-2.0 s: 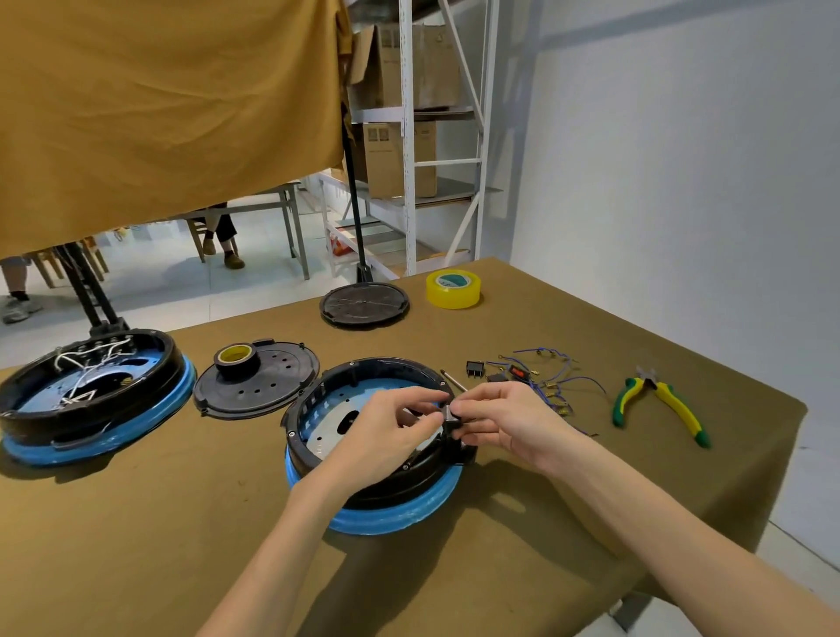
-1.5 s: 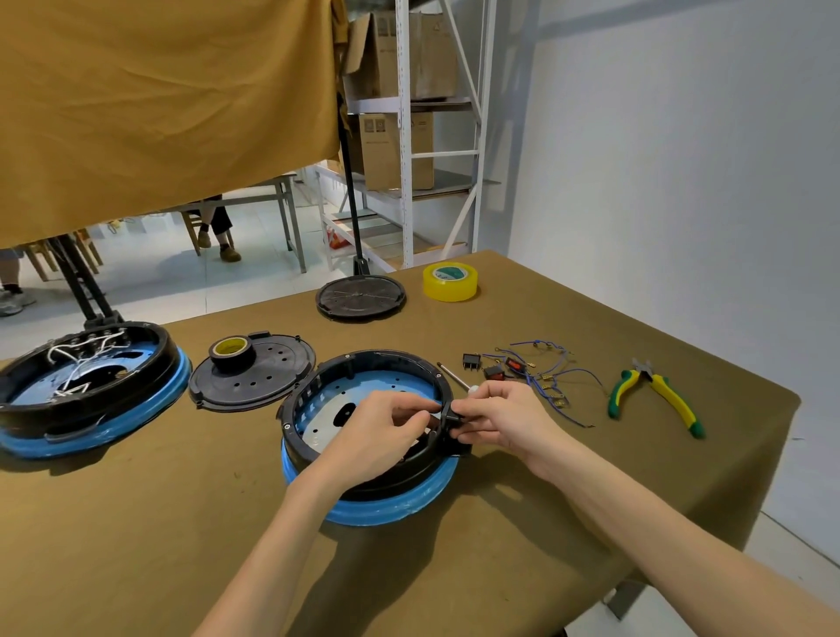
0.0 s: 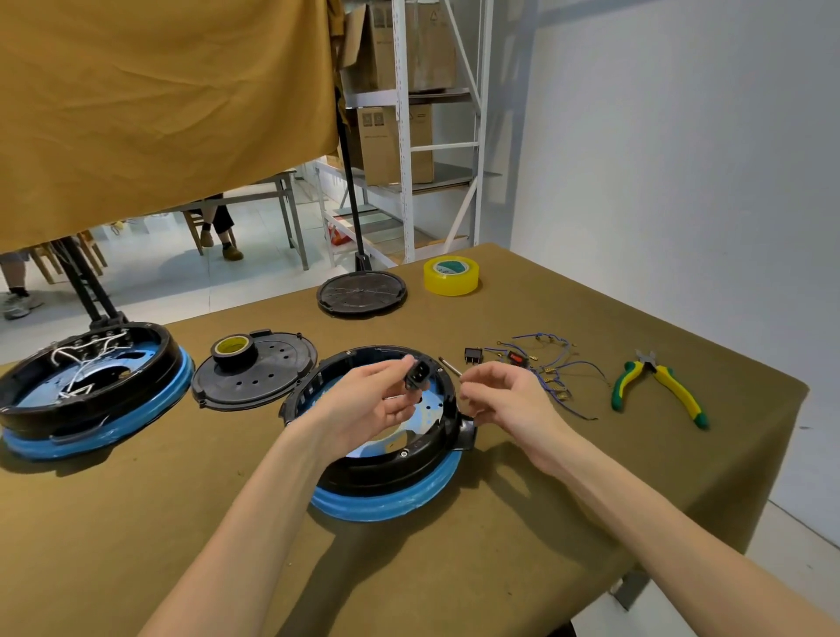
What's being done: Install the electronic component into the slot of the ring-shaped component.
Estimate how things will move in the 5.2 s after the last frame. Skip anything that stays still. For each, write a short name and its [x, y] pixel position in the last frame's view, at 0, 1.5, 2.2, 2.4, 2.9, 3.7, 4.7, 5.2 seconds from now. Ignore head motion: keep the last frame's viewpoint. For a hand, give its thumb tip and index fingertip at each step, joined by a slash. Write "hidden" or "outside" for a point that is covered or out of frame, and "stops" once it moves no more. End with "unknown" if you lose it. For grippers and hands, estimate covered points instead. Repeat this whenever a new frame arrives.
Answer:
black and blue ring-shaped housing: [375, 432] [375, 432] [375, 432] [375, 432] [368, 449] [366, 445] [367, 442] [360, 434]
black power socket: [417, 376] [422, 398] [427, 434] [427, 435] [432, 437] [432, 436] [425, 445] [419, 432]
left hand: [413, 361]/[427, 372] [415, 382]/[438, 380] [421, 415]/[427, 415] [423, 419]/[427, 417] [425, 418]/[429, 416] [426, 416]/[436, 426] [424, 427]/[429, 427] [377, 419]/[387, 440]
right hand: [462, 388]/[458, 383] [438, 396]/[433, 388] [457, 420]/[455, 415] [446, 438]/[448, 432] [445, 458]/[449, 439] [443, 456]/[445, 439] [430, 423]/[438, 438] [418, 410]/[445, 419]

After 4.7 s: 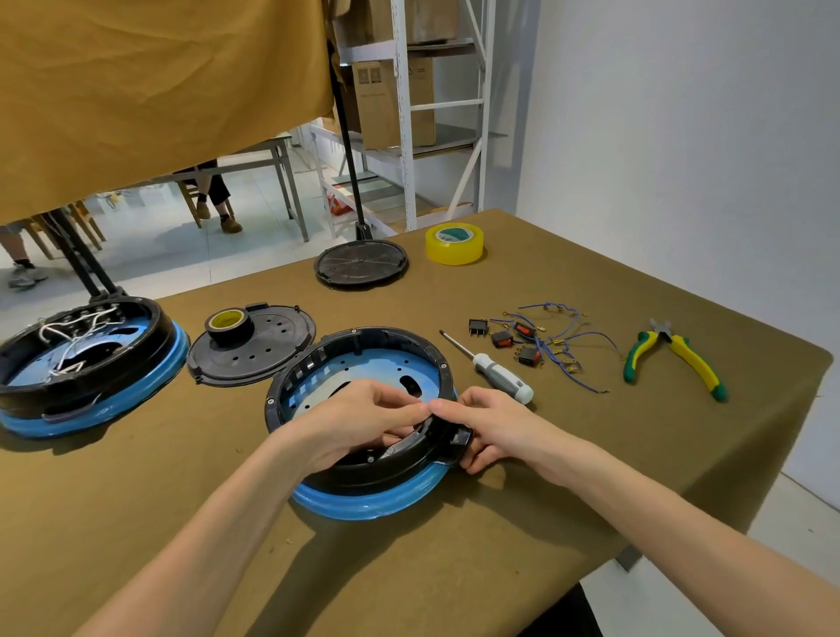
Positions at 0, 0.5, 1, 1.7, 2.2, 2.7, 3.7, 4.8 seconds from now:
black and blue ring-shaped housing: [365, 422] [363, 410] [359, 411] [362, 412] [364, 402] [365, 402] [370, 397] [378, 401]
black power socket: [428, 423] [418, 412] [416, 399] stops
grey and white screwdriver: [490, 369] [490, 369] [490, 369] [476, 365] [430, 315] [430, 317] [509, 383] [509, 383]
black and red rocker switch: [501, 339] [501, 339] [501, 339] [501, 339] [501, 339] [501, 339] [499, 333] [435, 362]
left hand: [427, 403]/[432, 402] [377, 395]/[389, 416] [364, 395]/[377, 414] [365, 392]/[380, 414] [371, 386]/[380, 413] [371, 386]/[381, 412] [377, 379]/[380, 407] [314, 386]/[294, 347]
right hand: [433, 400]/[442, 413] [420, 385]/[449, 393] [413, 342]/[437, 318] [476, 368]/[490, 366] [411, 297]/[418, 323] [406, 303]/[417, 327] [496, 337]/[511, 333] [437, 367]/[426, 352]

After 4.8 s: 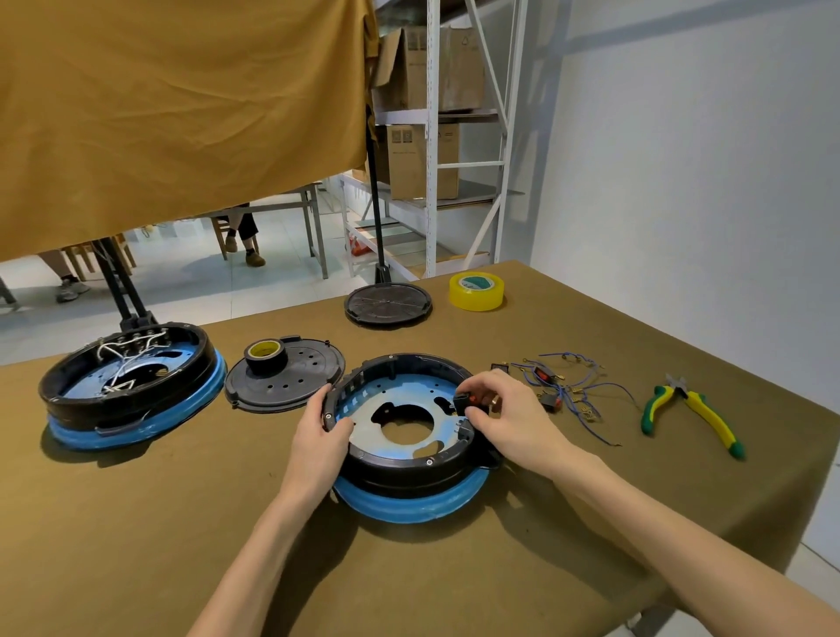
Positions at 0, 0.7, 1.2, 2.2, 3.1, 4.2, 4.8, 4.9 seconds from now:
black and blue ring-shaped housing: [406, 436] [430, 494] [425, 489] [391, 475] [387, 417] stops
black and red rocker switch: [465, 401] [432, 385] [406, 369] [476, 401] [447, 457] hidden [462, 452] [461, 453]
left hand: [348, 417]/[332, 378] [344, 425]/[357, 419] [369, 386]/[376, 379] [410, 377]/[393, 367] [431, 443]/[441, 407] [429, 457]/[431, 419] [463, 462]/[455, 425] [461, 461]/[453, 430]
right hand: [466, 406]/[456, 391] [439, 392]/[432, 378] [413, 373]/[410, 360] [478, 414]/[474, 397] [468, 436]/[455, 426] [468, 464]/[464, 459] [457, 437]/[435, 446] [457, 437]/[434, 450]

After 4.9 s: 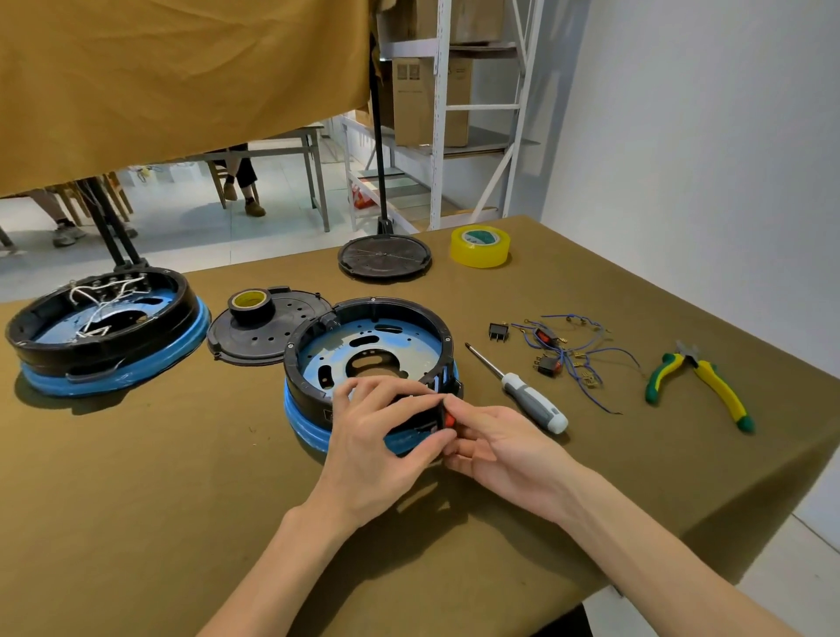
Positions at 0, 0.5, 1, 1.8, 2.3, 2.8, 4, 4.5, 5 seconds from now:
black and red rocker switch: [448, 418] [446, 412] [454, 419] [438, 436] [462, 373] [443, 388] [439, 381] [436, 380] [428, 396]
left hand: [447, 426]/[441, 392] [442, 422]/[438, 383] [434, 421]/[442, 396] [435, 409]/[440, 396] [408, 409]/[406, 382] [396, 378]/[388, 402] [447, 379]/[432, 367] [435, 384]/[424, 377] [439, 404]/[416, 398]
right hand: [444, 400]/[419, 413] [455, 413]/[431, 402] [450, 429]/[453, 417] [431, 451]/[432, 416] [458, 380]/[469, 372] [432, 401]/[448, 394] [445, 394]/[442, 374] [437, 392]/[430, 370] [431, 394]/[431, 381]

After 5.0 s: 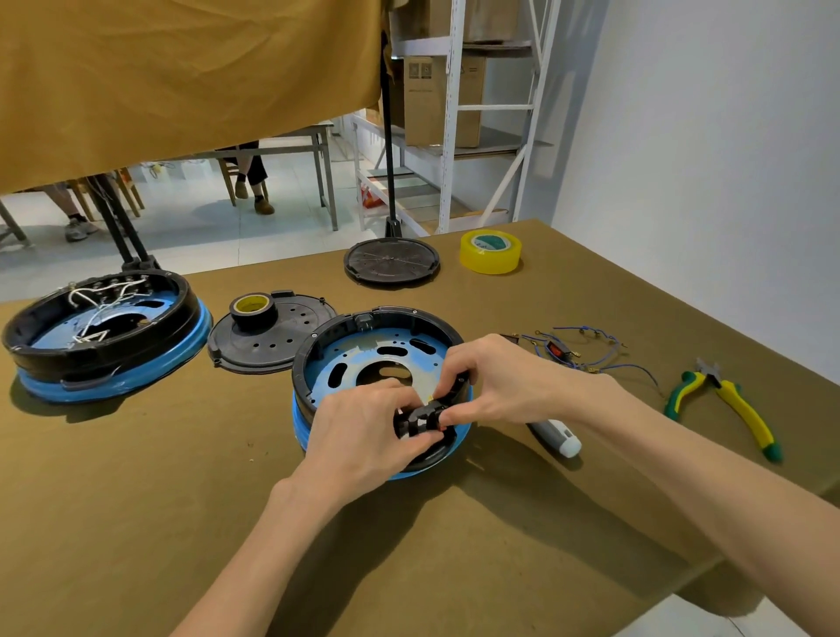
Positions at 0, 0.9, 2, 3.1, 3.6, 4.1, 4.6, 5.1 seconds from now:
black and blue ring-shaped housing: [382, 391] [380, 390] [387, 388] [390, 388] [392, 383] stops
black and red rocker switch: [433, 415] [432, 415] [441, 417] [439, 415] [450, 408] stops
black and red rocker switch: [509, 338] [509, 338] [509, 338] [509, 338] [509, 338] [505, 342] [450, 364] [447, 388]
left hand: [445, 425]/[421, 416] [442, 423]/[404, 437] [443, 428]/[404, 441] [441, 430]/[401, 442] [442, 421]/[419, 420] [445, 402]/[445, 371] [451, 371]/[456, 350] [449, 398]/[433, 336]
right hand: [437, 413]/[437, 400] [437, 418]/[441, 404] [442, 421]/[438, 408] [430, 416]/[446, 418] [481, 335]/[476, 336] [506, 349]/[504, 334] [454, 393]/[445, 338] [462, 383]/[448, 381]

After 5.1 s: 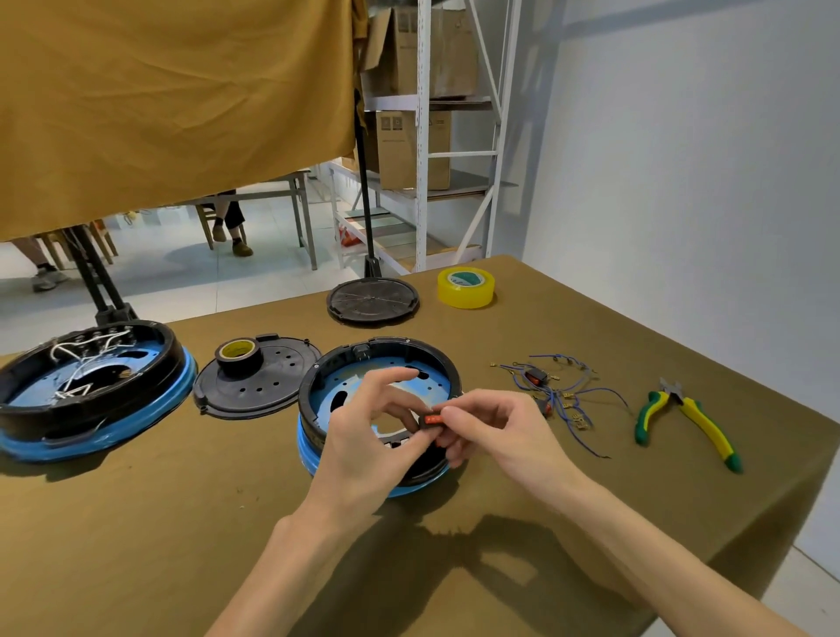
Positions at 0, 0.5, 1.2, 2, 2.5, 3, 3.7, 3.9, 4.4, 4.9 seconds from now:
black and red rocker switch: [432, 420] [447, 417] [431, 450] [426, 445] [423, 445] [424, 438] stops
left hand: [435, 430]/[417, 372] [436, 428]/[447, 394] [423, 444]/[433, 432] [425, 458]/[421, 419] [422, 441]/[420, 411] [426, 448]/[407, 418] stops
right hand: [445, 415]/[433, 413] [454, 425]/[439, 410] [429, 460]/[421, 430] [431, 456]/[417, 436] [433, 462]/[420, 432] [428, 435]/[414, 420] [430, 440]/[430, 440] [432, 439]/[432, 443] [417, 449]/[411, 427] [412, 435]/[412, 424]

